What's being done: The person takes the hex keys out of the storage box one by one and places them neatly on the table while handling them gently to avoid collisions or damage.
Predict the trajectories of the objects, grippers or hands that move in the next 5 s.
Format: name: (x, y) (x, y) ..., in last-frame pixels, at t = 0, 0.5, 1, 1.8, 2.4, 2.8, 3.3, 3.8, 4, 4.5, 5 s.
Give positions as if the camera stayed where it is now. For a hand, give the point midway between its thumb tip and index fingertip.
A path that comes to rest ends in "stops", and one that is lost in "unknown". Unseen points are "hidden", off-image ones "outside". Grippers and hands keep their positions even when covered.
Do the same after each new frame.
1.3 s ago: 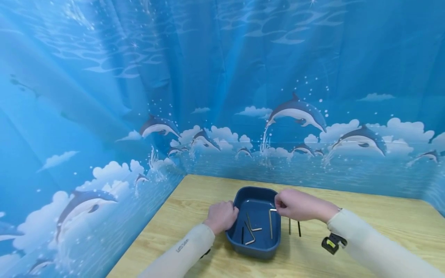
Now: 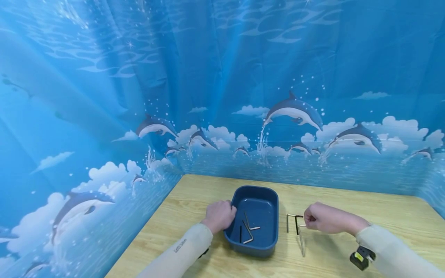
silver hex key: (301, 239) (307, 239) (307, 236) (308, 236) (308, 242) (306, 234) (306, 229) stops
right hand: (307, 227) (314, 229) (314, 228) (314, 230) (311, 236) (309, 234) (309, 230) stops

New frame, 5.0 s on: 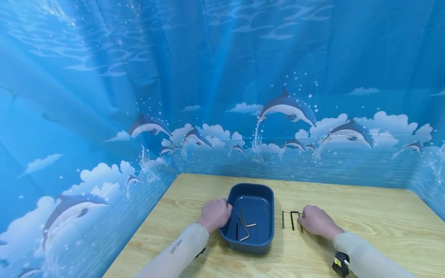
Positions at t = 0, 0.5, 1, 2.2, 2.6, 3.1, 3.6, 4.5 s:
silver hex key: (245, 221) (245, 221) (245, 221) (245, 221) (245, 221) (246, 224) (247, 224) (247, 204)
right hand: (303, 223) (302, 221) (285, 219) (243, 205) (242, 212) (246, 223) (246, 224) (249, 209)

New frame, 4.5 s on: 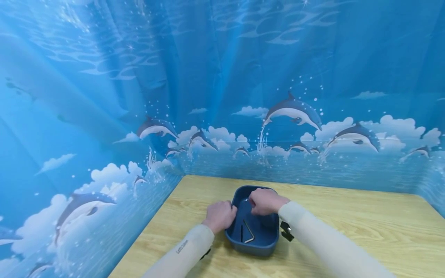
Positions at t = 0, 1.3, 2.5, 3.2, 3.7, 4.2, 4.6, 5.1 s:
silver hex key: (252, 206) (277, 205) (315, 229) (319, 233) (320, 233) (320, 236) (320, 231) (318, 228)
right hand: (254, 211) (285, 204) (320, 225) (321, 226) (321, 227) (322, 236) (321, 233) (322, 231)

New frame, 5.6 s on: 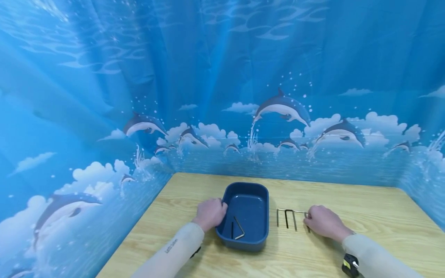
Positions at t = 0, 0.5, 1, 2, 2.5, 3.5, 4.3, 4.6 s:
right hand: (309, 224) (309, 224) (308, 224) (287, 212) (261, 211) (233, 229) (235, 224) (236, 223)

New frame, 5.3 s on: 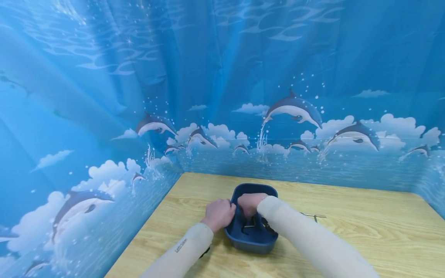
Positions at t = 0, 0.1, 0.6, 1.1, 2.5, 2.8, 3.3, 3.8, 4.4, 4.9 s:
black hex key: (243, 227) (242, 227) (241, 226) (240, 222) (262, 208) (271, 210) (292, 216) (316, 221) (331, 232) (333, 236)
right hand: (245, 218) (245, 218) (245, 220) (246, 218) (267, 209) (278, 211) (301, 217) (321, 226) (336, 237) (338, 242)

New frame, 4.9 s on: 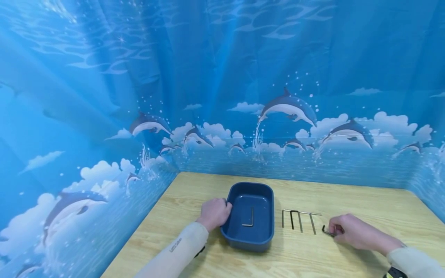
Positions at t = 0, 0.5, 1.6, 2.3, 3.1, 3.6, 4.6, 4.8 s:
black hex key: (327, 233) (327, 233) (331, 227) (327, 223) stops
right hand: (333, 239) (334, 240) (335, 234) (331, 229) (329, 228) (329, 229) (330, 218) (326, 213)

